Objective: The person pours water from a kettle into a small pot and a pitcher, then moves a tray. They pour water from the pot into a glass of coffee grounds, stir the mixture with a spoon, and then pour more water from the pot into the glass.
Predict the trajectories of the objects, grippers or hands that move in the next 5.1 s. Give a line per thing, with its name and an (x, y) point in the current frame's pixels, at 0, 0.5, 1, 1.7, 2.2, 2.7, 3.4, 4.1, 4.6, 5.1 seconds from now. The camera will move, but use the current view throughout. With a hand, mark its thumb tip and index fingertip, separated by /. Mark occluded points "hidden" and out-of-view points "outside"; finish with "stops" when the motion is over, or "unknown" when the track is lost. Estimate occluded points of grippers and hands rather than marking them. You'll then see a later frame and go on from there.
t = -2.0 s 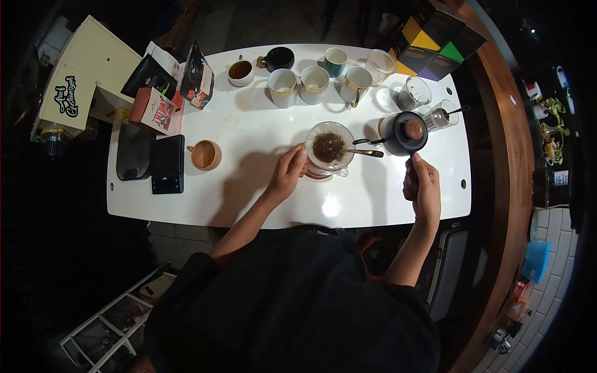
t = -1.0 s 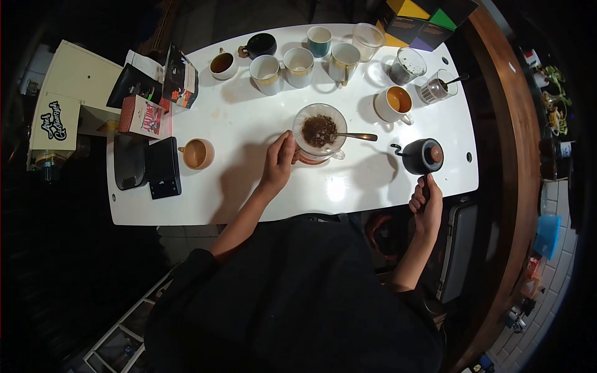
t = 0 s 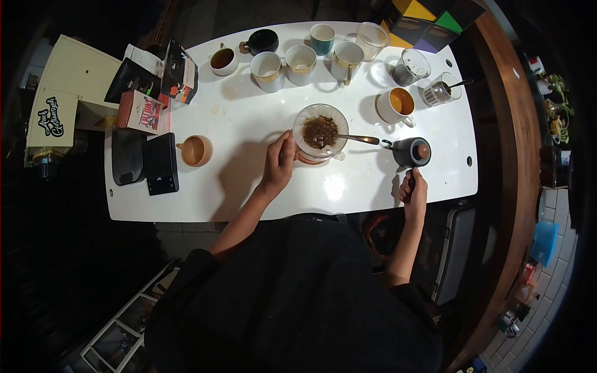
metal stirring spoon: (354, 138) (354, 138) (351, 133) (343, 133) (339, 141) (345, 132) (342, 134) (340, 136) (343, 138) (347, 132)
right hand: (417, 167)/(409, 178) (422, 166)/(418, 174) (368, 128)/(365, 148) (364, 140)/(368, 145) (350, 142)/(356, 150) (374, 122)/(369, 143) (359, 138)/(363, 144) (352, 138)/(355, 140) (355, 135)/(357, 140) (367, 124)/(360, 135)

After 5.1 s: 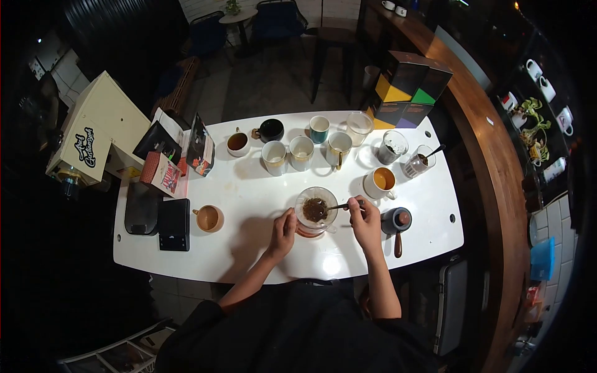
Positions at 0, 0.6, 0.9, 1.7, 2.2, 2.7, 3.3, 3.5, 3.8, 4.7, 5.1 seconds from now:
left hand: (294, 214)/(295, 222) (294, 214)/(294, 222) (294, 213)/(293, 223) (292, 213)/(293, 223) (293, 213)/(292, 224) (294, 214)/(293, 223) (293, 215)/(298, 216) (293, 215)/(298, 209) (294, 215)/(299, 214) (293, 214)/(297, 221) (293, 214)/(296, 222)
right hand: (352, 200)/(347, 210) (348, 208)/(348, 210) (344, 211)/(346, 212) (349, 204)/(347, 214) (350, 208)/(346, 217) (353, 208)/(346, 220) (353, 212)/(349, 219) (345, 219)/(346, 219) (341, 221)/(342, 220) (352, 198)/(346, 210) (351, 201)/(349, 210)

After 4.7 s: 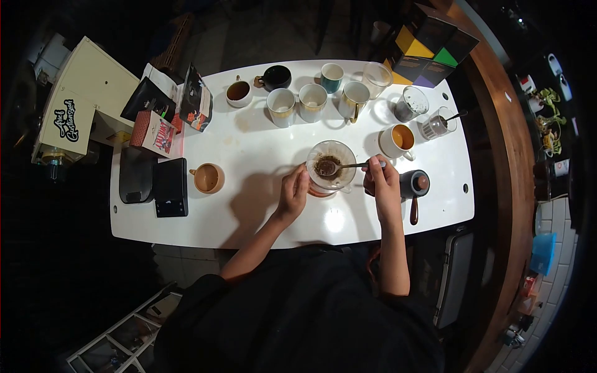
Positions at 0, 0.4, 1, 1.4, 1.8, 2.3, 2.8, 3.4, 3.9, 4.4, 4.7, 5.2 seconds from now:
clear glass of coffee grounds with a spoon: (437, 123) (437, 123) (437, 123) (437, 123) (437, 123) (437, 123) (437, 123) (437, 123) (437, 123) (440, 123) (471, 135) (404, 214)
left hand: (305, 172)/(308, 180) (305, 172)/(308, 181) (305, 173)/(309, 179) (305, 172)/(310, 179) (305, 170)/(307, 184) (308, 170)/(307, 182) (307, 174)/(306, 174) (273, 174)/(270, 177) (301, 197)/(294, 199) (328, 243)/(324, 245) (350, 236)/(334, 233) (403, 255)/(391, 186)
right hand: (375, 157)/(367, 170) (375, 160)/(371, 171) (360, 169)/(364, 173) (368, 161)/(367, 172) (365, 164)/(365, 170) (357, 169)/(358, 174) (354, 172)/(354, 177) (447, 192)/(447, 199) (445, 131)/(466, 125) (434, 128)/(449, 118) (466, 142)/(481, 127) (405, 250)/(413, 184)

